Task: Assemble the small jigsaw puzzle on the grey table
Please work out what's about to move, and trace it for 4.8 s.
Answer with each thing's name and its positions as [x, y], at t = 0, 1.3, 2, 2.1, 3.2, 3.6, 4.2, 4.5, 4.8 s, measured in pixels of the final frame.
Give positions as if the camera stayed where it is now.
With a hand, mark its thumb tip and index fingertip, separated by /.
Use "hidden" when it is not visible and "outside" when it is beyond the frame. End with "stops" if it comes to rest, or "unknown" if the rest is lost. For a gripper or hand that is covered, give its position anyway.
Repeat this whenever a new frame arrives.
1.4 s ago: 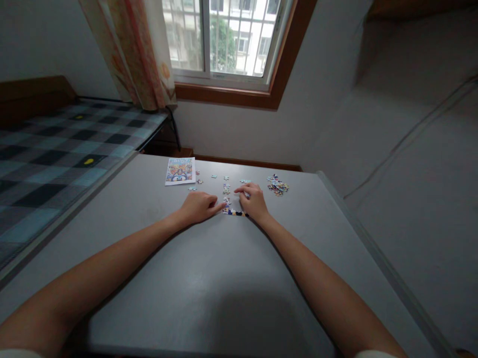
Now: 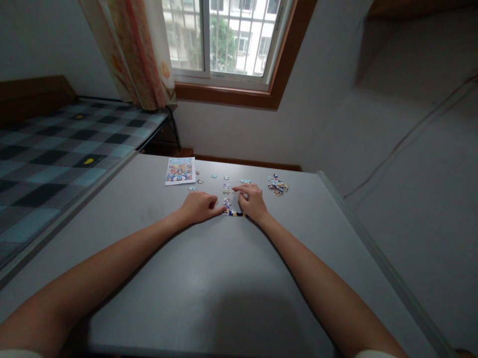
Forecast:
dark patterned puzzle piece: [200, 181] [200, 181] [200, 181] [200, 181] [200, 181] [200, 181] [199, 185] [203, 190] [206, 191]
left hand: [225, 208]/[210, 210] [224, 207]/[213, 214] [227, 218]/[213, 221] [227, 220]/[213, 221] [203, 184]/[206, 181] [190, 181]/[191, 171] [205, 188]/[204, 185] [210, 193]/[209, 188] [210, 194]/[214, 192]
right hand: [241, 195]/[231, 192] [246, 189]/[240, 182] [260, 185]/[257, 177] stops

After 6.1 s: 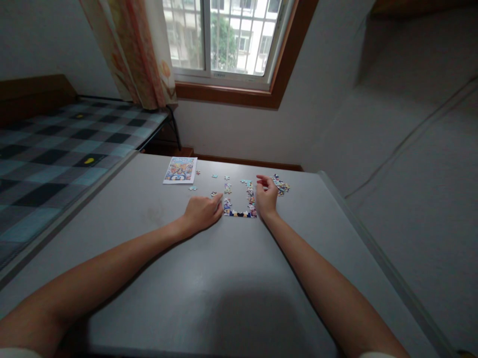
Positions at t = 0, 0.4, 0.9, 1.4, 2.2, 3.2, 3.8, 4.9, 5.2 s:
pinkish puzzle piece: [199, 173] [199, 173] [199, 173] [199, 173] [199, 173] [209, 189] [210, 188] [225, 194] [232, 192]
left hand: [221, 205]/[221, 198] [223, 207]/[220, 205] [223, 206]/[219, 206] [216, 195]/[215, 194] [207, 189]/[210, 186] [204, 190]/[207, 185] [209, 188]/[205, 187] [222, 195]/[222, 196] [220, 194]/[220, 192]
right hand: [259, 185]/[256, 178] [259, 186]/[256, 178] [259, 185]/[255, 179] [259, 185]/[254, 179] [259, 186]/[254, 180] [259, 186]/[254, 179] [258, 186]/[254, 179] [229, 197]/[228, 197] [235, 194]/[233, 195]

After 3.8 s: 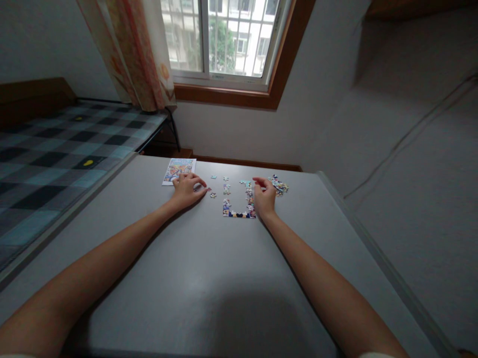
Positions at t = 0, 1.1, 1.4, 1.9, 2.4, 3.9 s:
pinkish puzzle piece: [209, 189] [224, 195] [231, 193] [228, 195] stops
left hand: [208, 189]/[205, 188] [221, 196]/[221, 197] [219, 195]/[219, 193] [226, 209]/[224, 204] stops
right hand: [257, 186]/[252, 180] [228, 197]/[227, 197] [234, 194]/[232, 195] [232, 196]/[228, 195] [230, 197]/[228, 197] [236, 199]/[227, 199]

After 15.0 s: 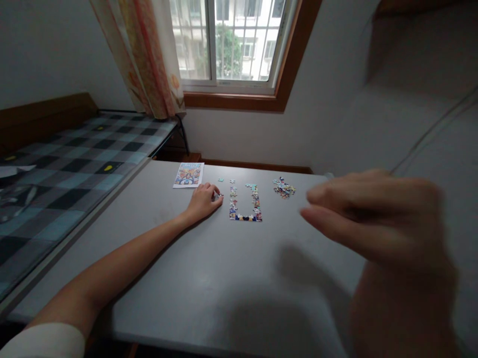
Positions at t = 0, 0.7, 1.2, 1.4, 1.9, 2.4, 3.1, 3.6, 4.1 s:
dark patterned puzzle piece: [217, 197] [221, 196] [228, 191] [230, 189] stops
left hand: [221, 197]/[219, 196] [223, 198]/[222, 197] [229, 192]/[225, 192] [228, 193]/[227, 191] [226, 200]/[221, 204] [231, 207]/[228, 204] [232, 208]/[229, 206] [231, 209]/[228, 206] [229, 206]/[230, 202]

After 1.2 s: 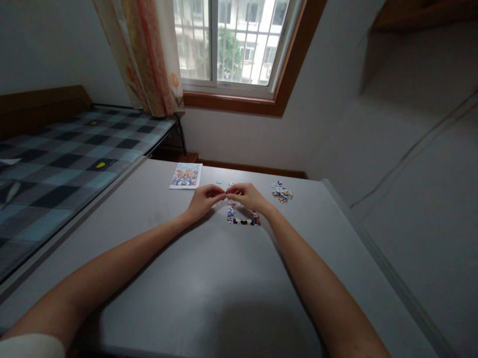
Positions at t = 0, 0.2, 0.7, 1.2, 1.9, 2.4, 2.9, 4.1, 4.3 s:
left hand: [227, 195]/[223, 195] [226, 195]/[224, 194] [224, 203]/[218, 207] [228, 210]/[225, 207] [229, 211]/[226, 209] [229, 212]/[226, 209] [227, 209]/[227, 205] [227, 212]/[230, 210] [229, 212]/[231, 202]
right hand: [225, 196]/[225, 197] [229, 193]/[228, 193] [234, 193]/[232, 193] [234, 197]/[229, 194] [233, 199]/[229, 198] [232, 200]/[228, 195] [236, 194]/[229, 190] stops

